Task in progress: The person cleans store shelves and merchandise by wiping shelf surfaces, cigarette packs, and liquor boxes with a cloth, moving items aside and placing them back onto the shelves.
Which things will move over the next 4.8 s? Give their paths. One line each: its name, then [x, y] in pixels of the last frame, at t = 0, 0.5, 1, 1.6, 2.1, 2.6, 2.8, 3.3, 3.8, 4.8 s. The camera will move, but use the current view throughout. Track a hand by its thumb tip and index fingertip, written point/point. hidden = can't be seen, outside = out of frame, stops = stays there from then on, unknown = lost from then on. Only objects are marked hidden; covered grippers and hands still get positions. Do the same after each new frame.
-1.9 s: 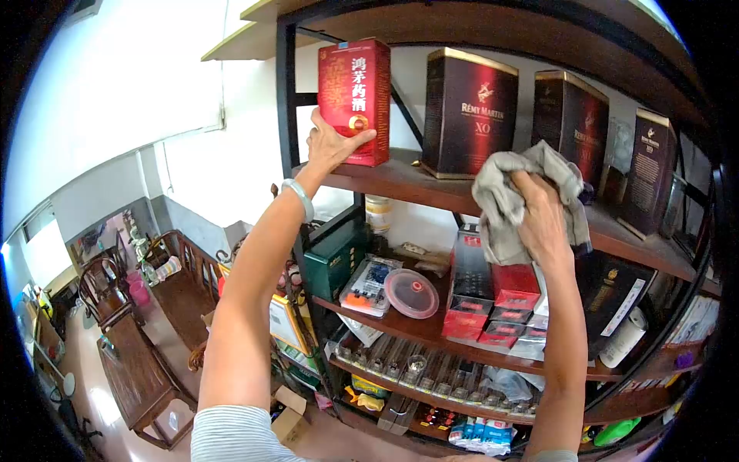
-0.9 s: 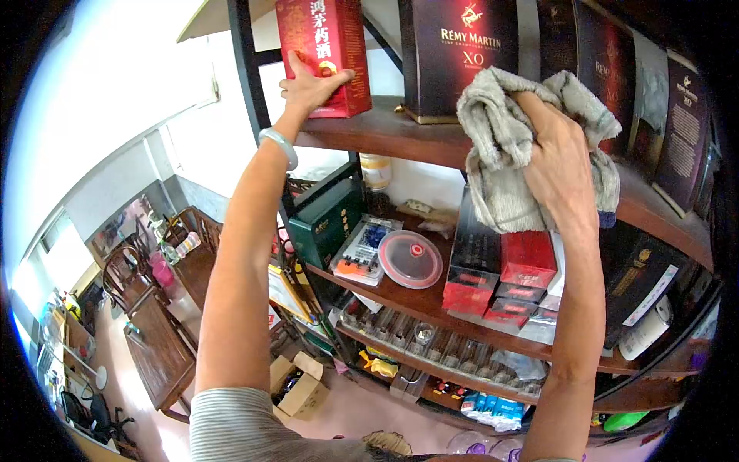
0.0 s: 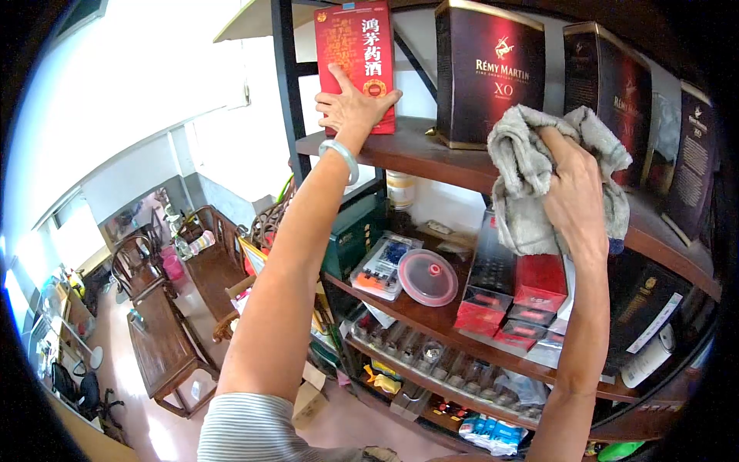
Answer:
red liquor box with Chinese lettering: [356, 67] [357, 70] [357, 69] [356, 73] [354, 78] [353, 84] [352, 86] [351, 66] [308, 82] [275, 275]
grey cleaning cloth: [552, 176] [550, 178] [550, 179] [548, 179] [546, 177] [545, 176] [544, 176] [548, 177] [549, 177] [361, 341]

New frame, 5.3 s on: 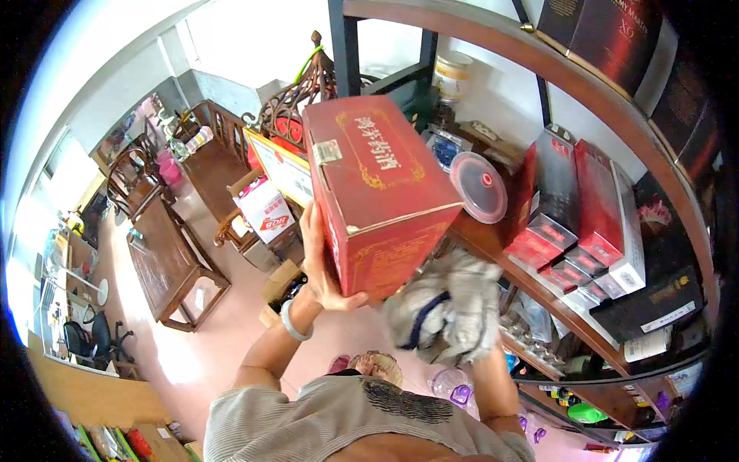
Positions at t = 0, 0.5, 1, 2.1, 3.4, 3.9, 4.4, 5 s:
red liquor box with Chinese lettering: [375, 196] [382, 318] [394, 308] [392, 309] [278, 255] [271, 247] [245, 258] [270, 235]
grey cleaning cloth: [445, 310] [390, 234] [406, 239] [465, 312] outside outside outside outside
left hand: [360, 297]/[321, 213] [369, 342]/[368, 267] [371, 350]/[367, 276] [373, 362]/[375, 284] [272, 303]/[260, 256] [265, 288]/[258, 261] [249, 289]/[245, 266] [270, 269]/[266, 239]
right hand: [441, 281]/[444, 273] [414, 242]/[401, 195] [394, 196]/[390, 192] [490, 306]/[482, 291] outside outside outside outside/[462, 9]

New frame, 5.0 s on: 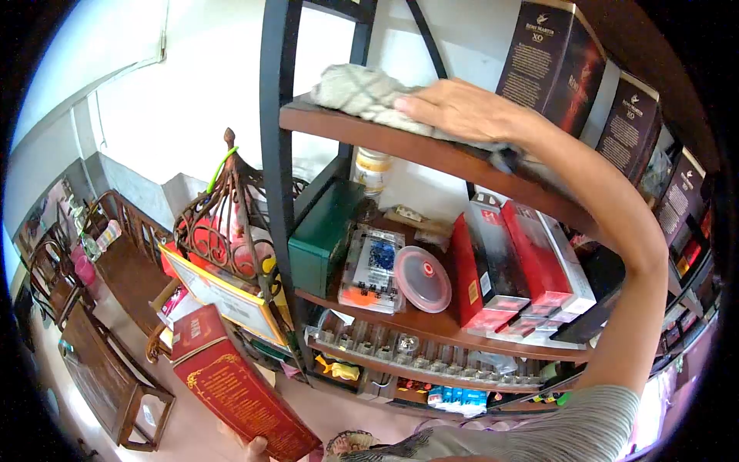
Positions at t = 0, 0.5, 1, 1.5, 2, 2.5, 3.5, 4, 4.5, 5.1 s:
red liquor box with Chinese lettering: [237, 387] [224, 384] [213, 398] [248, 400] [256, 416] [267, 415] [255, 416] [237, 407] [221, 407] [205, 427]
grey cleaning cloth: [387, 98] [415, 88] [404, 91] [405, 94] [419, 98] [419, 98] [410, 92] [384, 88] [422, 86] [415, 94]
left hand: [259, 426]/[230, 386] [269, 426]/[246, 389] [327, 445]/[301, 403] [267, 445]/[242, 398] [270, 461]/[238, 407] outside/[249, 414] [267, 458]/[243, 411] [244, 443]/[228, 408] [236, 442]/[225, 414] outside/[218, 440]
right hand: [392, 102]/[415, 114] [414, 92]/[419, 91] [381, 85]/[405, 93] [452, 124]/[465, 110] [682, 187]/[678, 182] [549, 176]/[539, 155] [492, 80]/[488, 78] [368, 95]/[373, 76] [427, 100]/[425, 93] [402, 97]/[418, 96]

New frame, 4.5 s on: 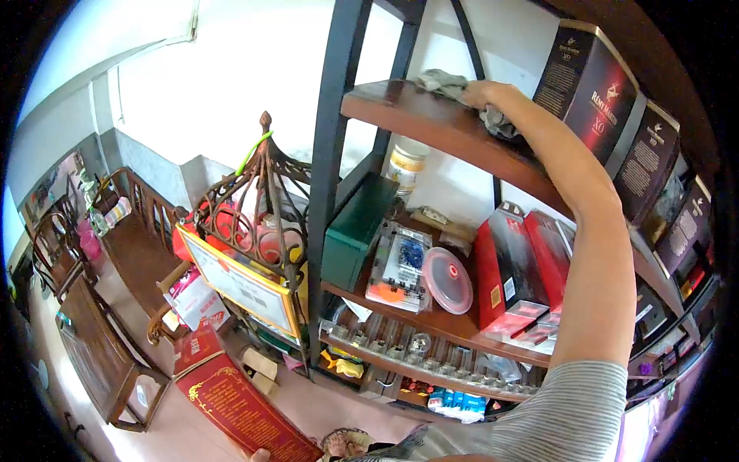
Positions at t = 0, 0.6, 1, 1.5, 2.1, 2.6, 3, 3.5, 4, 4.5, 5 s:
red liquor box with Chinese lettering: [237, 398] [217, 417] [188, 383] [183, 392] [173, 455] [161, 416] [160, 310] [637, 179] [614, 114] [541, 36] [485, 28]
grey cleaning cloth: [462, 92] [462, 99] [496, 129] [459, 121] [451, 95] [432, 123] [548, 191] [594, 195] [596, 198] stops
left hand: [251, 436]/[239, 406] outside/[230, 432] outside/[227, 433] [248, 460]/[236, 430] outside/[244, 430] outside/[236, 423] outside/[247, 379] [632, 268]/outside [612, 116]/outside [537, 70]/outside [490, 62]/outside
right hand: [467, 106]/[464, 100] [451, 101]/[464, 102] [534, 145]/[529, 144] [408, 93]/[409, 88] [438, 92]/[439, 91] [494, 134]/[471, 112] [602, 208]/[593, 186] [624, 210]/[620, 196] [627, 210]/[622, 201] stops

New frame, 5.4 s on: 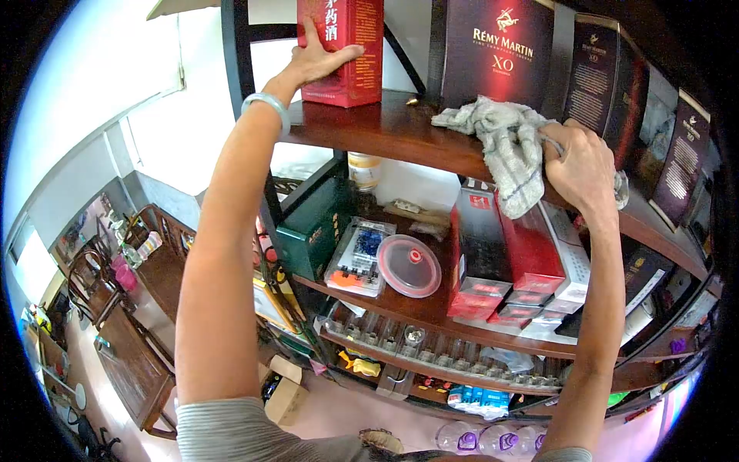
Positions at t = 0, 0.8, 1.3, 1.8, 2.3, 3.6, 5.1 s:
red liquor box with Chinese lettering: [342, 46] [350, 33] [350, 33] [350, 33] [350, 33] hidden hidden
grey cleaning cloth: [508, 144] [510, 147] [507, 144] [512, 146] [514, 143] [525, 128] [515, 143]
dark Remy Martin XO box: [493, 52] [493, 52] [493, 52] [493, 52] [494, 41] [386, 51] [378, 87]
small gold trinket: [412, 102] [355, 105] [316, 110] [321, 107] hidden hidden hidden
left hand: [361, 54]/[306, 20] [404, 98]/[403, 91] [312, 108]/[316, 104] [311, 110]/[311, 82] [476, 67]/[414, 34] [397, 60]/[354, 65] [352, 66]/[344, 50]
right hand: [556, 145]/[549, 132] [557, 148]/[552, 138] [557, 145]/[552, 138] [558, 148]/[554, 140] [559, 148]/[556, 141] [571, 122]/[573, 122] [433, 100]/[421, 93]

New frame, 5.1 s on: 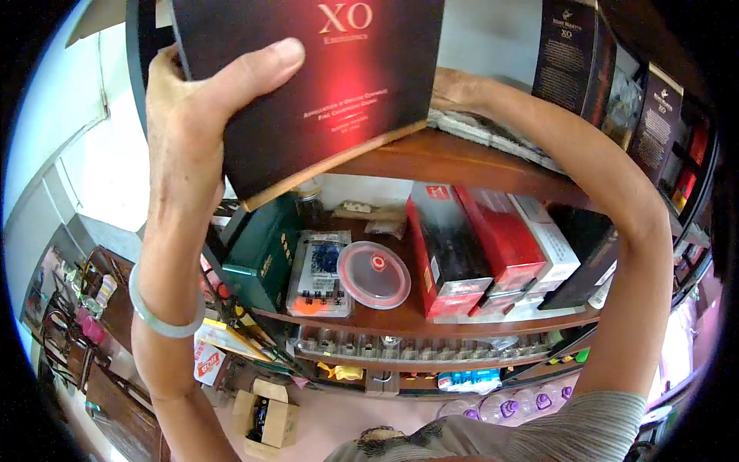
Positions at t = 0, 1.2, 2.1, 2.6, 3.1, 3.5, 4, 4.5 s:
grey cleaning cloth: [485, 131] [473, 122] [462, 87] [455, 123] [417, 117] [453, 94] [459, 106] [471, 132]
dark Remy Martin XO box: [318, 81] [316, 55] [313, 58] [271, 45] [258, 65] [267, 80] [284, 42] outside
left hand: [284, 53]/[271, 34] [315, 41]/[283, 35] [320, 45]/[282, 36] [296, 70]/[186, 67] [267, 83]/[202, 32] [276, 69]/[227, 24] [316, 54]/[206, 51] [319, 43]/[209, 43]
right hand: [384, 90]/[366, 82] [422, 96]/[433, 89] [461, 43]/[463, 48] [417, 119]/[409, 104] [389, 101]/[383, 92] [442, 84]/[442, 81] [462, 91]/[471, 91] [472, 126]/[497, 121]

